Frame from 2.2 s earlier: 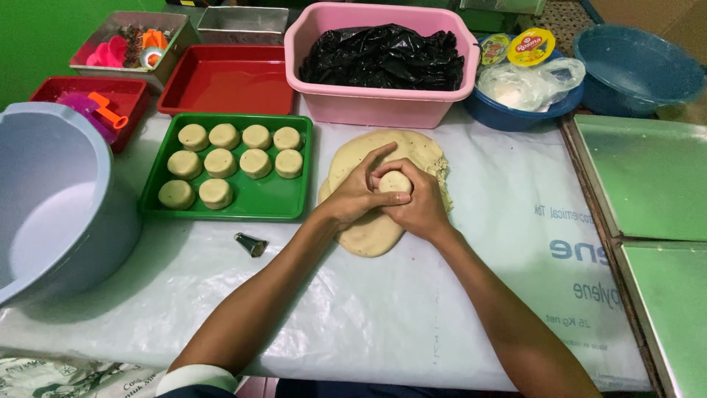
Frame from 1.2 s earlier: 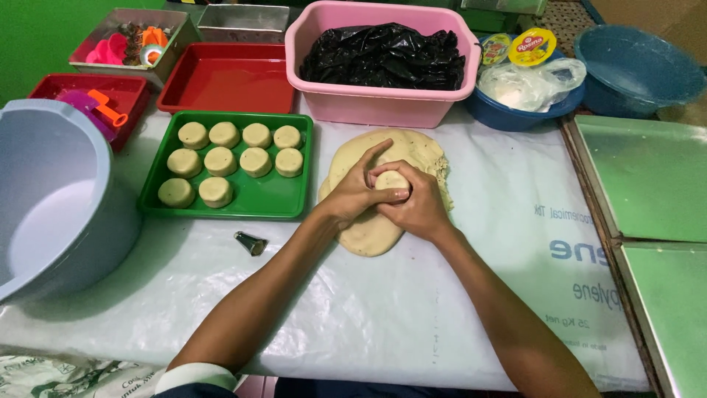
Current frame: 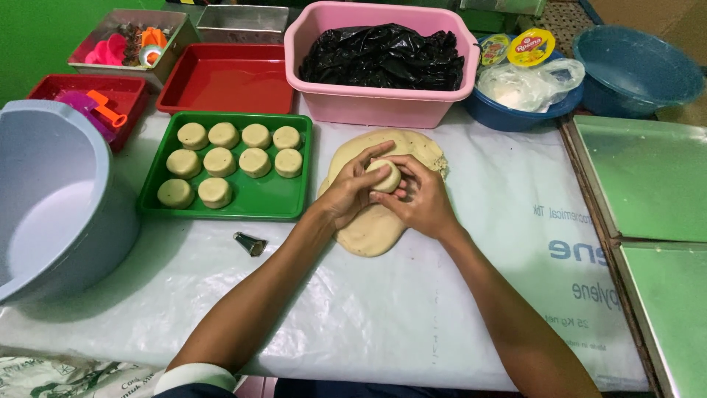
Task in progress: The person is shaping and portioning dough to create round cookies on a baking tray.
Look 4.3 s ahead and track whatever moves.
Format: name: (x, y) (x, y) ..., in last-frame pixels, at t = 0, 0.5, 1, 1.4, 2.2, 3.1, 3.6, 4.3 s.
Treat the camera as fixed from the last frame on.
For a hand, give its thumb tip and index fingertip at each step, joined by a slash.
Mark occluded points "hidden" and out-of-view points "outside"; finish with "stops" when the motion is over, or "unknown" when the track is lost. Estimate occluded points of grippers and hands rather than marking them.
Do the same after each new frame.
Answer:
round dough cookie: (383, 175) (388, 165) (391, 168) (397, 182) (401, 183) (399, 188) stops
left hand: (389, 168)/(391, 144) (406, 179)/(401, 155) (407, 179)/(401, 180) (404, 188)/(403, 185) (403, 195)/(404, 169) (399, 180)/(394, 146) (406, 195)/(398, 143) (397, 185)/(394, 149)
right hand: (375, 198)/(380, 164) (393, 183)/(394, 151) (392, 179)/(393, 154) (376, 190)/(381, 169) (374, 186)/(388, 177) (379, 192)/(383, 179) stops

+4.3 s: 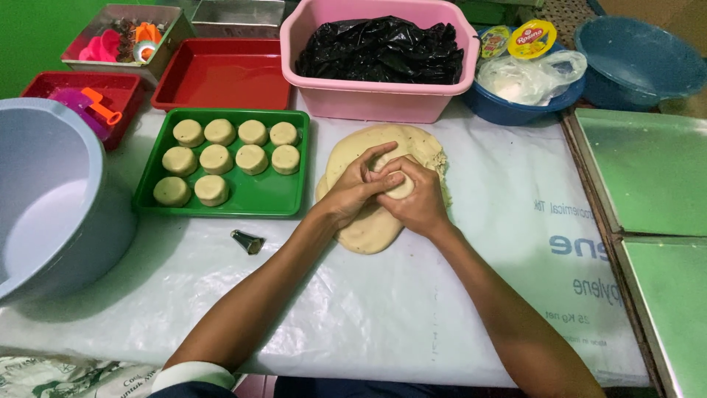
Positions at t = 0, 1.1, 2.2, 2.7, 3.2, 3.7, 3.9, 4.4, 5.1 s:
round dough cookie: (399, 186) (383, 170) (394, 178) (392, 180) (394, 177) (395, 185) (395, 187) (386, 170) (354, 143)
left hand: (395, 182)/(391, 145) (392, 164)/(392, 144) (403, 192)/(393, 139) (396, 173)/(391, 138) (404, 188)/(394, 135) (398, 180)/(390, 141) (398, 181)/(391, 139) (402, 179)/(377, 129) (385, 167)/(383, 148)
right hand: (376, 190)/(379, 178) (384, 185)/(382, 153) (384, 182)/(385, 167) (374, 188)/(374, 163) (380, 187)/(387, 165) (375, 190)/(377, 175) (375, 190)/(375, 175) (388, 188)/(380, 158) (320, 180)/(318, 120)

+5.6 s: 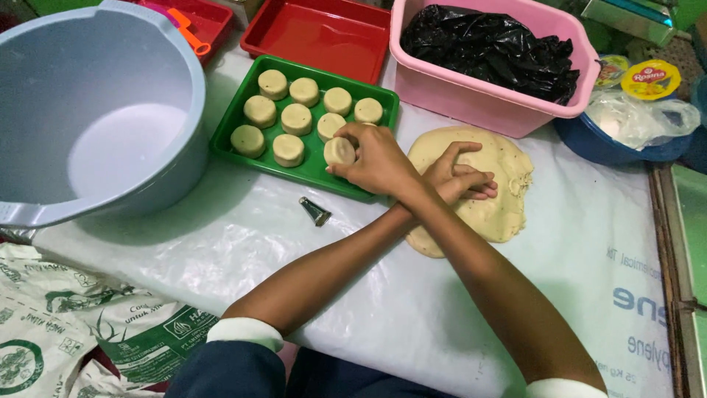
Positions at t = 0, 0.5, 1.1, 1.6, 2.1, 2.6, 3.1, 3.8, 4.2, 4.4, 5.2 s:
left hand: (491, 177)/(478, 145) (487, 178)/(479, 150) (490, 173)/(486, 145) (506, 190)/(512, 181) stops
right hand: (333, 171)/(337, 140) (325, 174)/(329, 144) (511, 150)/(512, 131) (521, 165)/(534, 155) (523, 169)/(535, 149) (535, 170)/(528, 149) (544, 178)/(519, 151) (541, 172)/(549, 146) (532, 173)/(532, 153) (534, 171)/(534, 154) (545, 181)/(528, 160)

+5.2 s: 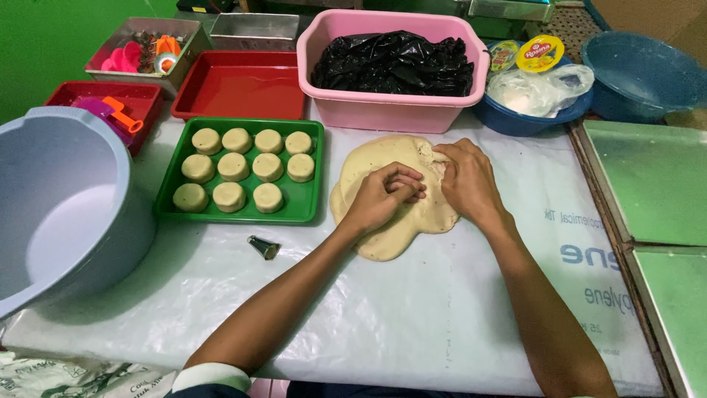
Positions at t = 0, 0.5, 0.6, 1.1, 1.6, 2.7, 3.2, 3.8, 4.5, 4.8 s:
small rough lump of dough: (444, 160) (452, 161) (455, 163) (460, 174) (461, 177) (462, 166) (389, 180) (386, 193) (396, 198) (398, 196)
left hand: (416, 187)/(420, 178) (414, 187)/(418, 179) (414, 186)/(418, 177) (415, 187)/(419, 178) (415, 186)/(419, 177) (410, 177)/(415, 173) (417, 186)/(421, 179) (392, 153)/(407, 194) (415, 170)/(404, 208) (415, 172)/(405, 208)
right hand: (451, 168)/(432, 153) (456, 168)/(438, 145) (452, 169)/(446, 136) (447, 202)/(450, 168) (452, 188)/(443, 174) (453, 173)/(435, 147) (400, 206)/(391, 152) (456, 153)/(459, 142) (424, 159)/(432, 141) (429, 159)/(430, 143)

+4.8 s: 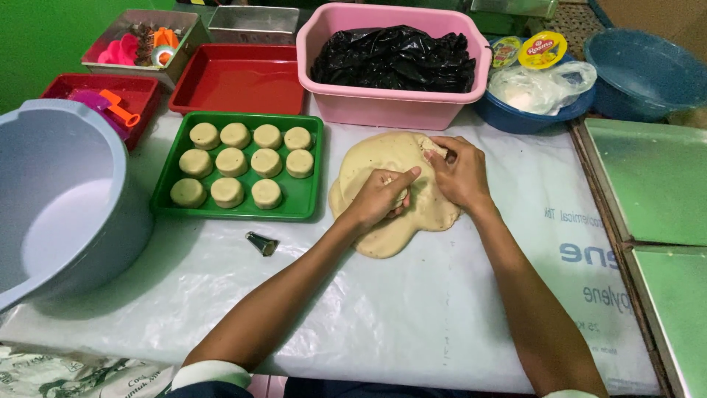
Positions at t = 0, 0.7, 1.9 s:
small rough lump of dough: (399, 193) (397, 196) (381, 179)
left hand: (417, 169)/(406, 206) (416, 171)/(408, 203) (406, 168)/(414, 170)
right hand: (430, 156)/(431, 141) (444, 159)/(428, 139) (430, 161)/(433, 137)

